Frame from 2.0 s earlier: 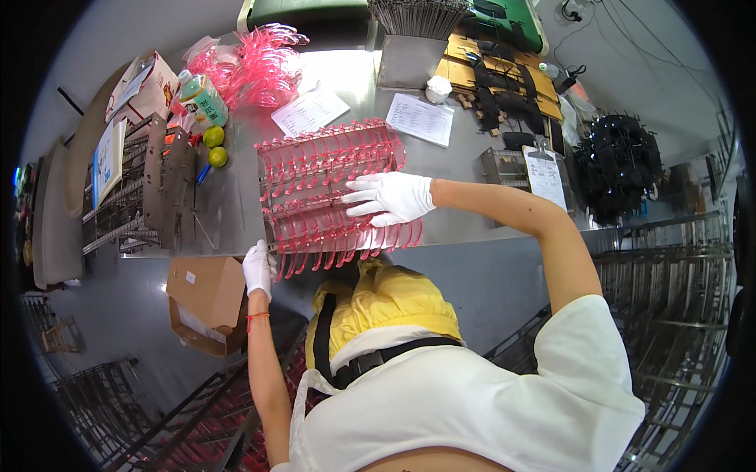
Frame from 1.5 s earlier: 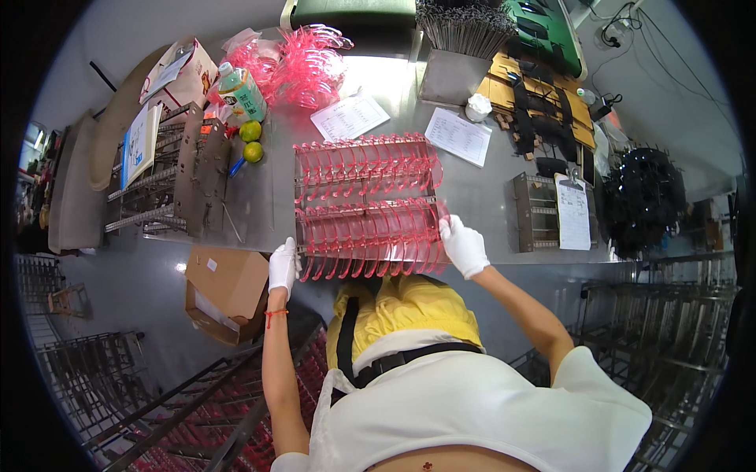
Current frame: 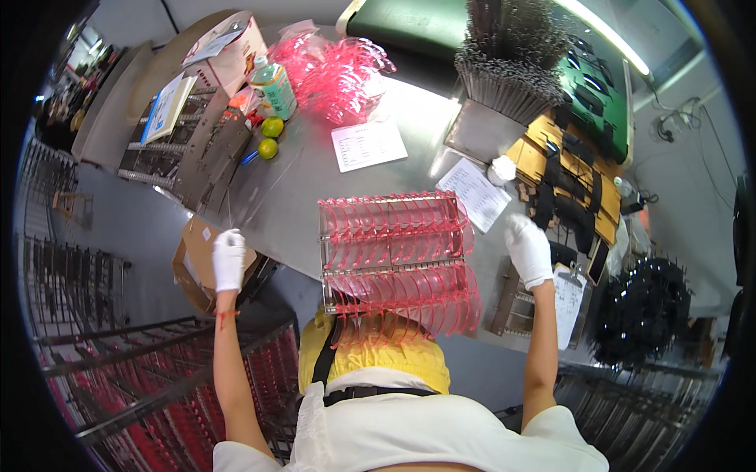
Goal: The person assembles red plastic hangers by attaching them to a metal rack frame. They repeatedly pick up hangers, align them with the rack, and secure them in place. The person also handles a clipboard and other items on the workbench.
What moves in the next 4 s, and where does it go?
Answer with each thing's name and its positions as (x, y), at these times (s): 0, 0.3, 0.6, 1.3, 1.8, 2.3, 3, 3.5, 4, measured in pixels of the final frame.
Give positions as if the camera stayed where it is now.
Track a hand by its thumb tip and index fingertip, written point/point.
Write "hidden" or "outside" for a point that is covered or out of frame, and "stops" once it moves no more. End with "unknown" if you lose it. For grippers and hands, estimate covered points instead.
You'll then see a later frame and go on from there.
thin metal rod: (230, 215) (235, 213) (239, 211) (269, 227) (266, 215) (329, 239) hidden hidden hidden
left hand: (232, 237)/(233, 236) (195, 238)/(203, 237) (253, 215)/(264, 215) (266, 220)/(278, 223) (263, 214)/(275, 217) (300, 234)/(307, 238) (319, 230)/(325, 238) (300, 230)/(312, 234) (312, 234)/(318, 234)
right hand: (502, 236)/(500, 225) (362, 222)/(347, 206) (351, 231)/(336, 213) (353, 230)/(339, 216) (353, 231)/(337, 218) (350, 233)/(334, 217) (374, 229)/(356, 208) (424, 221)/(409, 196) (425, 229)/(411, 196)

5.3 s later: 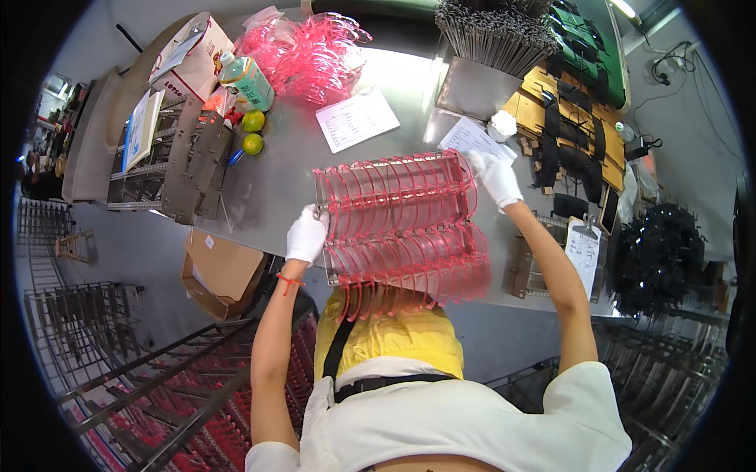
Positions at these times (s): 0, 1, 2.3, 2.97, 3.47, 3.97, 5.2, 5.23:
metal rack loaded with red plastic pieces: (399, 230) outside hidden hidden hidden hidden hidden hidden
empty metal rack frame: hidden outside hidden hidden (230, 446) (361, 203) (408, 198) (408, 198)
clipboard with paper: (582, 257) (582, 257) (582, 257) (582, 257) (582, 257) (580, 262) (557, 232) (558, 224)
left hand: (324, 218)/(314, 205) (350, 395)/(352, 389) unknown
right hand: (475, 166)/(477, 168) (456, 360)/(455, 358) (405, 366)/(402, 366) (445, 392)/(439, 390) (472, 359)/(470, 354) (569, 272)/(569, 269) (589, 222)/(586, 206) (590, 226)/(585, 213)

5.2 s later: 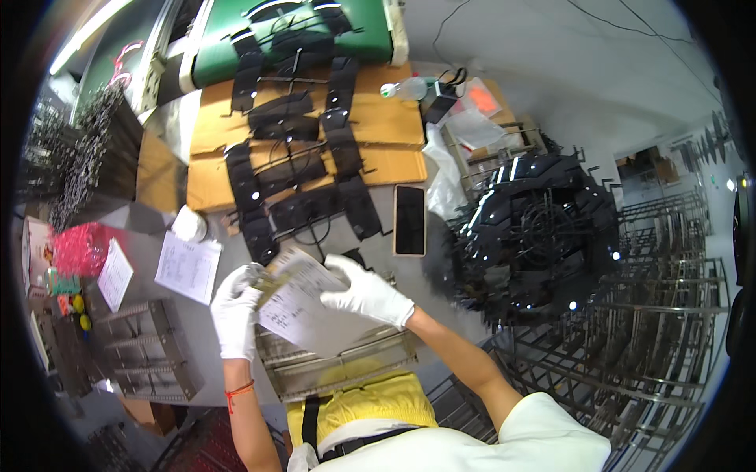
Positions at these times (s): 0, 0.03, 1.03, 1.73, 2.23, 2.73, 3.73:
clipboard with paper: (310, 304) (307, 295) (491, 120) (479, 115) stops
black four-lens plastic sprue: (310, 230) (310, 230) (310, 230) (314, 245) (309, 236) (294, 231) (312, 234)
black four-lens plastic sprue: (291, 156) (291, 156) (291, 156) (281, 164) (281, 161) (291, 213) (310, 229)
black four-lens plastic sprue: (293, 85) (293, 85) (293, 85) (293, 85) (293, 85) (293, 85) (299, 219)
black four-lens plastic sprue: (289, 26) (289, 26) (289, 26) (289, 26) (289, 26) (289, 26) (293, 51)
left hand: (265, 287)/(260, 268) (258, 275)/(253, 259) (268, 275)/(264, 261) (340, 269)/(337, 260) (325, 267)/(330, 261) (303, 255)/(288, 241) (319, 230)/(317, 226)
right hand: (327, 290)/(331, 258) (334, 293)/(336, 266) (542, 67)/(539, 64) (287, 148)/(289, 148) (281, 140)/(280, 139) (310, 162)/(312, 148) (295, 42)/(297, 42)

